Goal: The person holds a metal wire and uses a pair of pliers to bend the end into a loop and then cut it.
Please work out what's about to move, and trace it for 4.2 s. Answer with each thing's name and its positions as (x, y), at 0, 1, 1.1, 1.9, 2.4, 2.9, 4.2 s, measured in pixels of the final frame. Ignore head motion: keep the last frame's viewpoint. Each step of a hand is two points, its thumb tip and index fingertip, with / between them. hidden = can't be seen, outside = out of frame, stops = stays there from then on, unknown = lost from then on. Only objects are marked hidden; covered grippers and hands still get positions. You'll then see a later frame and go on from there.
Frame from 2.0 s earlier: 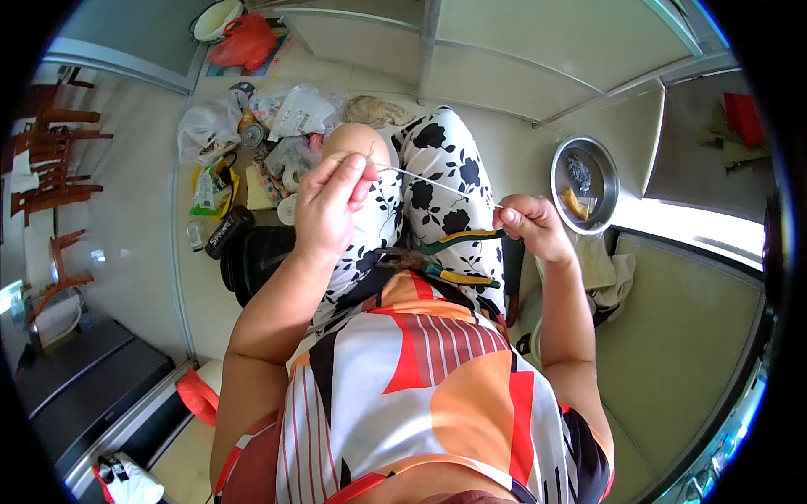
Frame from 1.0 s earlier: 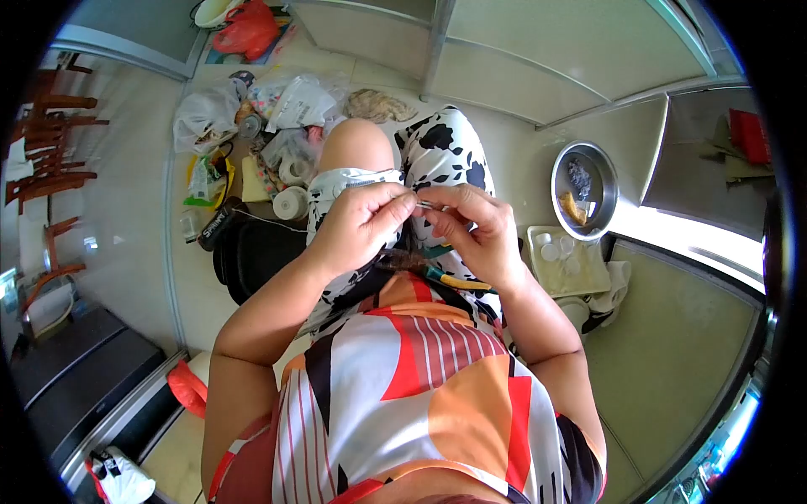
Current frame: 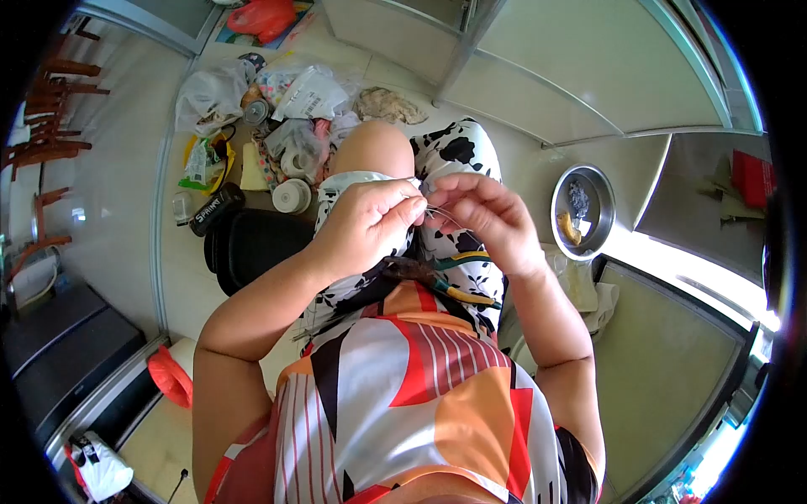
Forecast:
thin silver metal wire: (431, 210) (435, 218) (435, 223) (435, 276) (548, 233) (427, 264) (434, 271)
left hand: (421, 205)/(417, 216) (433, 221)/(440, 224) (426, 219)/(429, 224) (435, 285)/(418, 282) (419, 216)/(407, 241) (423, 267)/(407, 264) (394, 252)/(399, 242)
right hand: (463, 199)/(440, 189) (454, 230)/(442, 231) (450, 231)/(438, 232) (438, 284)/(432, 283) (445, 249)/(448, 240) (431, 256)/(421, 269) (427, 256)/(415, 271)

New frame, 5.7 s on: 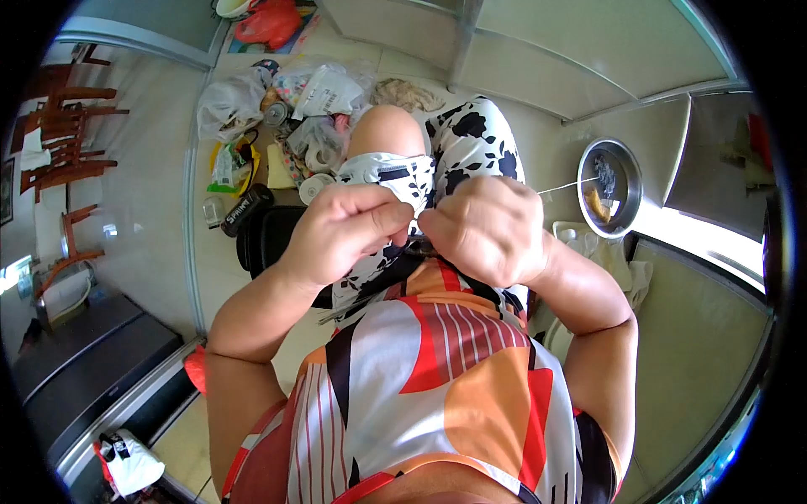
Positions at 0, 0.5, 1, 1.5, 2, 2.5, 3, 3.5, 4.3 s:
thin silver metal wire: (555, 189) (430, 178) (589, 172) (433, 218) (554, 169) (439, 139) (371, 51) (448, 103) (442, 104)
green and yellow handled pliers: (426, 248) (426, 248) (426, 248) (426, 248) (426, 248) (426, 248) (458, 254) (441, 231) (443, 202)
left hand: (402, 213)/(403, 233) (401, 188)/(414, 170) (414, 214)/(417, 211) (406, 224)/(411, 212) (410, 215)/(405, 210) (386, 166)/(378, 162) (323, 138)/(339, 139) (376, 157)/(372, 150) (381, 160)/(385, 163)
right hand: (447, 230)/(440, 221) (441, 180)/(440, 180) (472, 216)/(463, 216) (451, 223)/(447, 225) (461, 230)/(459, 216) (476, 244)/(478, 228) (483, 268)/(485, 254) (460, 285)/(440, 249) (445, 232)/(469, 227)

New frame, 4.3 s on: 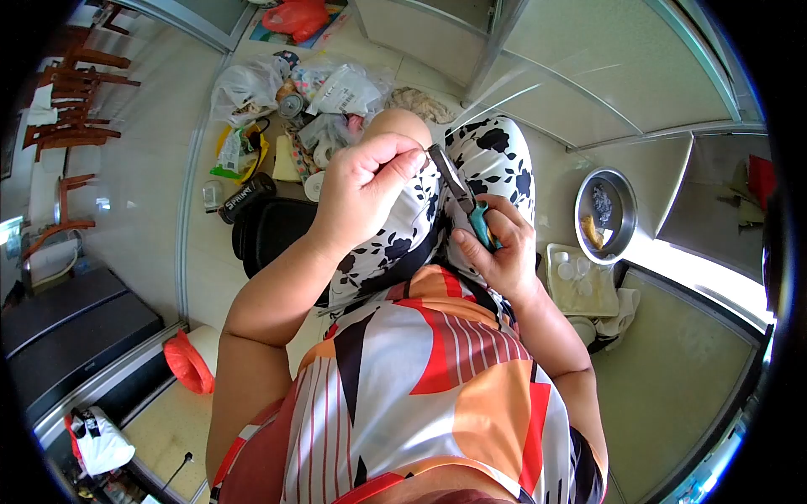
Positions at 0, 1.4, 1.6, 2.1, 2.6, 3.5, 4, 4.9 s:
thin silver metal wire: (479, 113) (468, 118) (436, 156) (492, 120) (520, 118) (496, 122) (484, 123) (455, 125)
green and yellow handled pliers: (467, 204) (479, 209) (484, 217) (506, 220) (502, 225) (472, 209) (469, 207) (446, 190)
left hand: (417, 157)/(418, 160) (413, 162)/(419, 143) (409, 172)/(422, 150) (431, 166)/(433, 158) (426, 177)/(433, 184) (412, 158)/(424, 166) (411, 157)/(420, 166) (396, 136)/(404, 113)
right hand: (461, 235)/(483, 233) (478, 235)/(483, 246) (484, 236)/(482, 250) (511, 258)/(518, 260) (499, 261)/(516, 254) (470, 258)/(471, 251) (465, 249)/(472, 241) (444, 200)/(445, 220)

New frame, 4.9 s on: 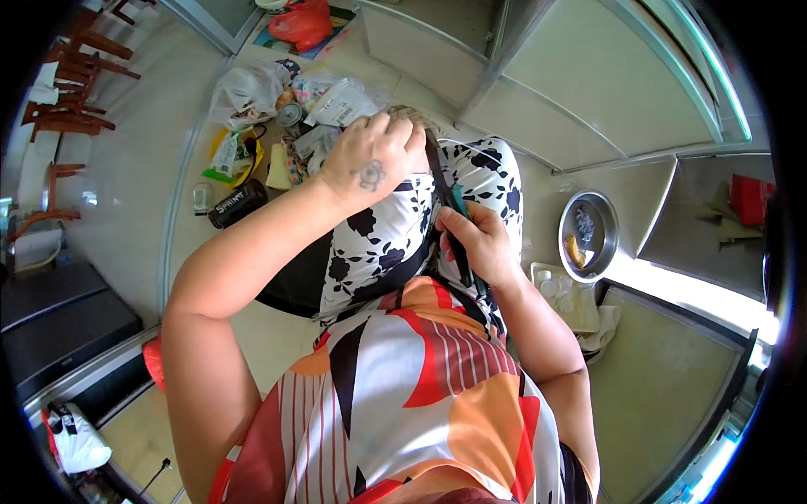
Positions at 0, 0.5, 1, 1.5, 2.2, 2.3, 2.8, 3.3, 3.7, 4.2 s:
thin silver metal wire: (459, 142) (461, 119) (459, 125) (463, 157) (513, 155) (514, 156) (478, 202) (489, 178) (460, 170) (476, 172)
green and yellow handled pliers: (449, 202) (450, 204) (465, 197) (453, 270) stops
left hand: (404, 148)/(413, 128) (415, 147)/(414, 150) (397, 150)/(404, 159) (409, 176)/(417, 180) (437, 194)/(449, 195) (441, 197)/(450, 198) (445, 206)/(458, 207) (440, 179)/(453, 176) (441, 170)/(443, 167) (454, 186)/(454, 181)
right hand: (444, 212)/(444, 230) (446, 216)/(443, 234) (460, 232)/(467, 235) (464, 246)/(468, 232) (517, 156)/(501, 164) (510, 159)/(496, 165) (495, 167)/(483, 180) (512, 180)/(496, 180) (486, 204)/(481, 202) (505, 192)/(497, 201)

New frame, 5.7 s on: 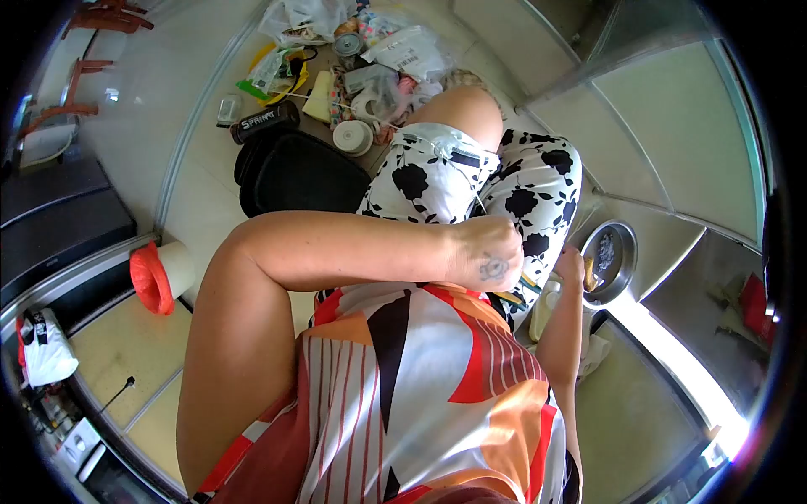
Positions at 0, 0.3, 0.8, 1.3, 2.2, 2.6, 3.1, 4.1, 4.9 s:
thin silver metal wire: (441, 157) (441, 139) (505, 193) (535, 122) (573, 159) (562, 163) (570, 170) (554, 167) (571, 165)
left hand: (494, 268)/(493, 260) (495, 268)/(493, 261) (504, 291)/(503, 284) (552, 316)/(557, 308) (555, 158)/(563, 146) (547, 167)/(548, 164) (558, 173)/(554, 170) (542, 172)/(544, 165) (534, 192)/(567, 165)
right hand: (558, 251)/(560, 254) (556, 251)/(557, 252) (590, 193)/(585, 183) (584, 200)/(565, 198) (571, 181)/(567, 170) (558, 186)/(557, 176) (577, 185)/(569, 175) (558, 181)/(559, 178) (557, 184)/(562, 180)

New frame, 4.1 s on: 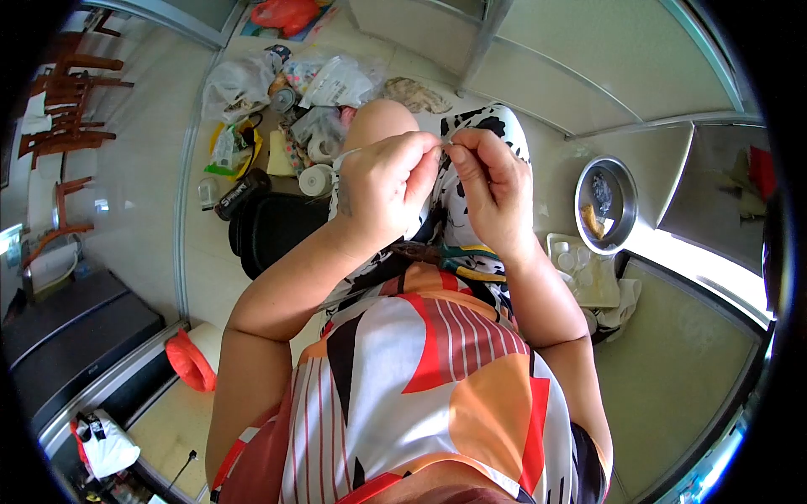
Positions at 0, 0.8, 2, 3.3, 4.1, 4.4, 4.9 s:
thin silver metal wire: (444, 144) (463, 132) (458, 152) (436, 146) (427, 182) (437, 152) (429, 181)
left hand: (433, 154)/(429, 148) (437, 175)/(453, 136) (425, 153)/(435, 144) (430, 158)/(433, 143) (412, 167)/(420, 157) (406, 165)/(402, 142) (414, 184)/(411, 173)
right hand: (455, 155)/(457, 150) (458, 156)/(463, 150) (462, 164)/(460, 165) (449, 155)/(444, 153) (441, 185)/(432, 205) (451, 166)/(448, 172) (439, 188)/(448, 184)

